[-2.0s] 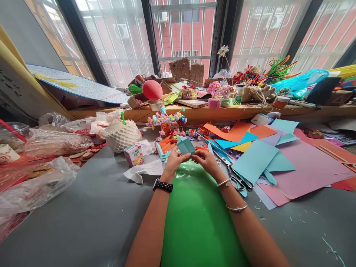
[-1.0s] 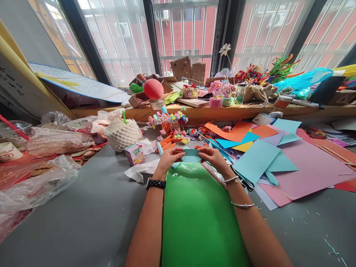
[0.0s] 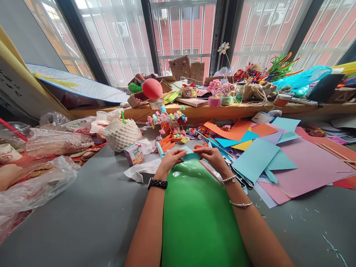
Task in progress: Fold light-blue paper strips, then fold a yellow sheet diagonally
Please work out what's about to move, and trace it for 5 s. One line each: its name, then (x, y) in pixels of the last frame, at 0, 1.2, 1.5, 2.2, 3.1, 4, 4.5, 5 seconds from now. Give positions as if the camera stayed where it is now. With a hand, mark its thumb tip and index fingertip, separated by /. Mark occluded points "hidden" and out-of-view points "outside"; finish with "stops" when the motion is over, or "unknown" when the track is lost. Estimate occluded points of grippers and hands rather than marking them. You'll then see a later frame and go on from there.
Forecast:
light-blue paper strip: (190, 156) (191, 159) (192, 159) (191, 158) (190, 157) (186, 150) (188, 151) (186, 150)
right hand: (202, 156)/(193, 152) (194, 154)/(192, 156) (194, 154)/(193, 157) (194, 153)/(193, 156) (194, 153)/(194, 156) (192, 156)/(191, 154) (192, 151)/(192, 155) (192, 152)/(193, 155)

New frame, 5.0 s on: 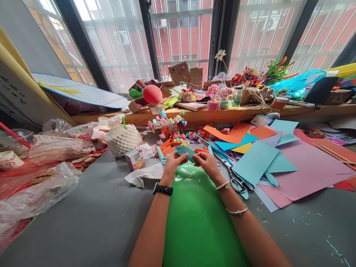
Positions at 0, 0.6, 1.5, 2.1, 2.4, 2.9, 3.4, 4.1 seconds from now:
light-blue paper strip: (186, 154) (186, 154) (189, 156) (188, 159) (189, 159) stops
left hand: (188, 154)/(186, 153) (192, 156)/(189, 155) (186, 156)/(186, 153) (188, 155)/(188, 159) stops

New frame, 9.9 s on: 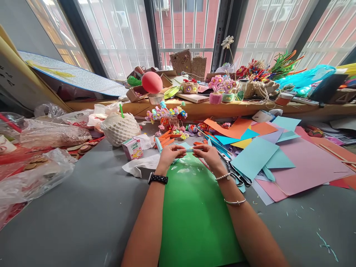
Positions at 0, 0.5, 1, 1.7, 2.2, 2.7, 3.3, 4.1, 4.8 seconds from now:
light-blue paper strip: (189, 151) (189, 151) (174, 142) (188, 152) (173, 139) (159, 140) (161, 145) (162, 148) (162, 152)
light-blue paper strip: hidden hidden (178, 149) (178, 149) (178, 149) (178, 149) (178, 149) (179, 146) (191, 146)
left hand: (188, 150)/(184, 149) (191, 152)/(189, 151) (180, 143)/(178, 144) (189, 149)/(187, 151) (181, 144)/(181, 145) (159, 144)/(159, 144) (161, 147)/(159, 142) (176, 151)/(178, 151) (187, 147)/(185, 148)
right hand: (193, 151)/(193, 148) (190, 154)/(189, 153) (193, 151)/(194, 151) (188, 152)/(190, 157) (189, 153)/(188, 158) (188, 154)/(186, 158) (187, 156)/(186, 160) (186, 156)/(185, 161) (199, 145)/(199, 147)

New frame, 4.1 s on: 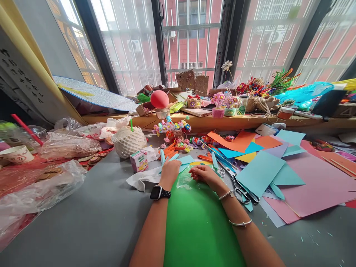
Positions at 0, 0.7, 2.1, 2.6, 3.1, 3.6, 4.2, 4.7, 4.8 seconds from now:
light-blue paper strip: (184, 160) (195, 161) (188, 154) (189, 156) (204, 168) (205, 169) stops
left hand: (180, 164)/(182, 164) (191, 161)/(189, 161) (188, 155)/(191, 161) (189, 157)/(189, 158) (202, 170)/(200, 174) stops
right hand: (191, 170)/(190, 174) (203, 159)/(203, 161) (198, 165)/(189, 155) (193, 165)/(190, 158) (201, 158)/(198, 161) (201, 159)/(199, 161) stops

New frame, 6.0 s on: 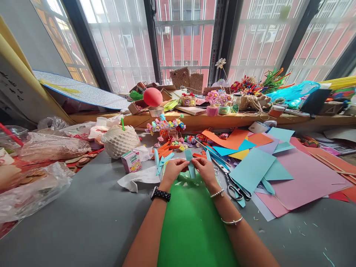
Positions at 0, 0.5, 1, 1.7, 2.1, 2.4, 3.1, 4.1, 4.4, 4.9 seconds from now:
light-blue paper strip: (190, 163) (188, 161) (187, 159) (182, 157) (186, 161) (185, 162) (178, 158) (187, 159) stops
left hand: (191, 161)/(190, 165) (188, 160)/(187, 163) (187, 160)/(185, 162) (183, 157)/(182, 160) (188, 162)/(185, 165) (187, 160)/(186, 161) (179, 155)/(177, 153) (187, 161)/(188, 154) (188, 162)/(190, 161) (187, 162)/(188, 160)

